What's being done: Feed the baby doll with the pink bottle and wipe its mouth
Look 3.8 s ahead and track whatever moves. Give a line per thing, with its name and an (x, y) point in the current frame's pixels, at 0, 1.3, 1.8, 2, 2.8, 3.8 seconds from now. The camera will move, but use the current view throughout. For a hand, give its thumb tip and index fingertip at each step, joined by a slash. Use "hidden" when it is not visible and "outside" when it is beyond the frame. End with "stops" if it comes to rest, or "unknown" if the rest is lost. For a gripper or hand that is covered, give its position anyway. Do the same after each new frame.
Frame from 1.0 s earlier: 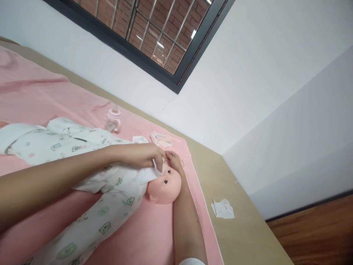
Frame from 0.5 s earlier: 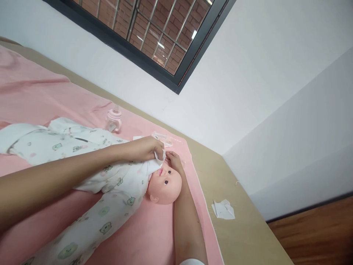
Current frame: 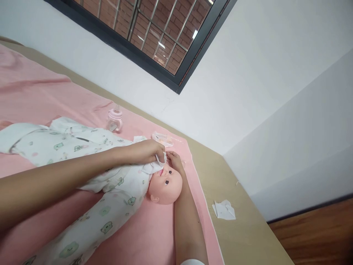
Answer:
white wiping cloth: (157, 164) (159, 168) (160, 163) (162, 162) (160, 166) (153, 141)
left hand: (153, 156)/(162, 165) (151, 163)/(158, 175) (153, 158)/(163, 168) (155, 156)/(166, 164) (154, 161)/(165, 172) (148, 133)/(154, 139)

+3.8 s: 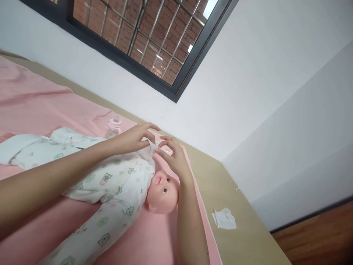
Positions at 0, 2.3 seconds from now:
white wiping cloth: (151, 149) (158, 144)
left hand: (146, 142)/(152, 148) (123, 125)/(121, 116)

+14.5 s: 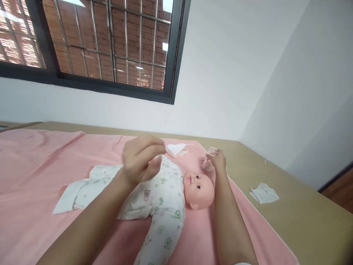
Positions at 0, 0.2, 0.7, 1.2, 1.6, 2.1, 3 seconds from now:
pink baby bottle: (207, 163) (204, 153) (171, 144) (167, 146) (167, 147) (168, 148) (140, 137)
clear bottle cap: (213, 152) (213, 145) (185, 134) (180, 138) (181, 140) (182, 142) (204, 162)
right hand: (207, 154)/(214, 150) (206, 146)/(210, 144) (173, 142)/(182, 125) (167, 147)/(178, 131) (168, 149)/(178, 133) (171, 152)/(178, 136) (204, 161)/(207, 156)

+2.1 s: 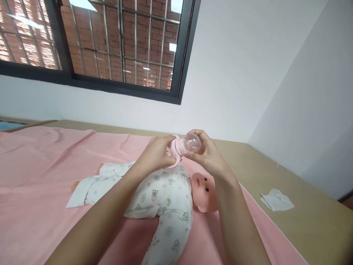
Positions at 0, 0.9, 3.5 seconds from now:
pink baby bottle: (176, 148) (149, 136) (147, 151)
clear bottle cap: (192, 143) (211, 164) (203, 164)
left hand: (175, 156)/(178, 151) (155, 143)/(149, 139) (151, 145)/(149, 131)
right hand: (181, 153)/(188, 136) (211, 163)/(215, 157) (206, 157)/(202, 162)

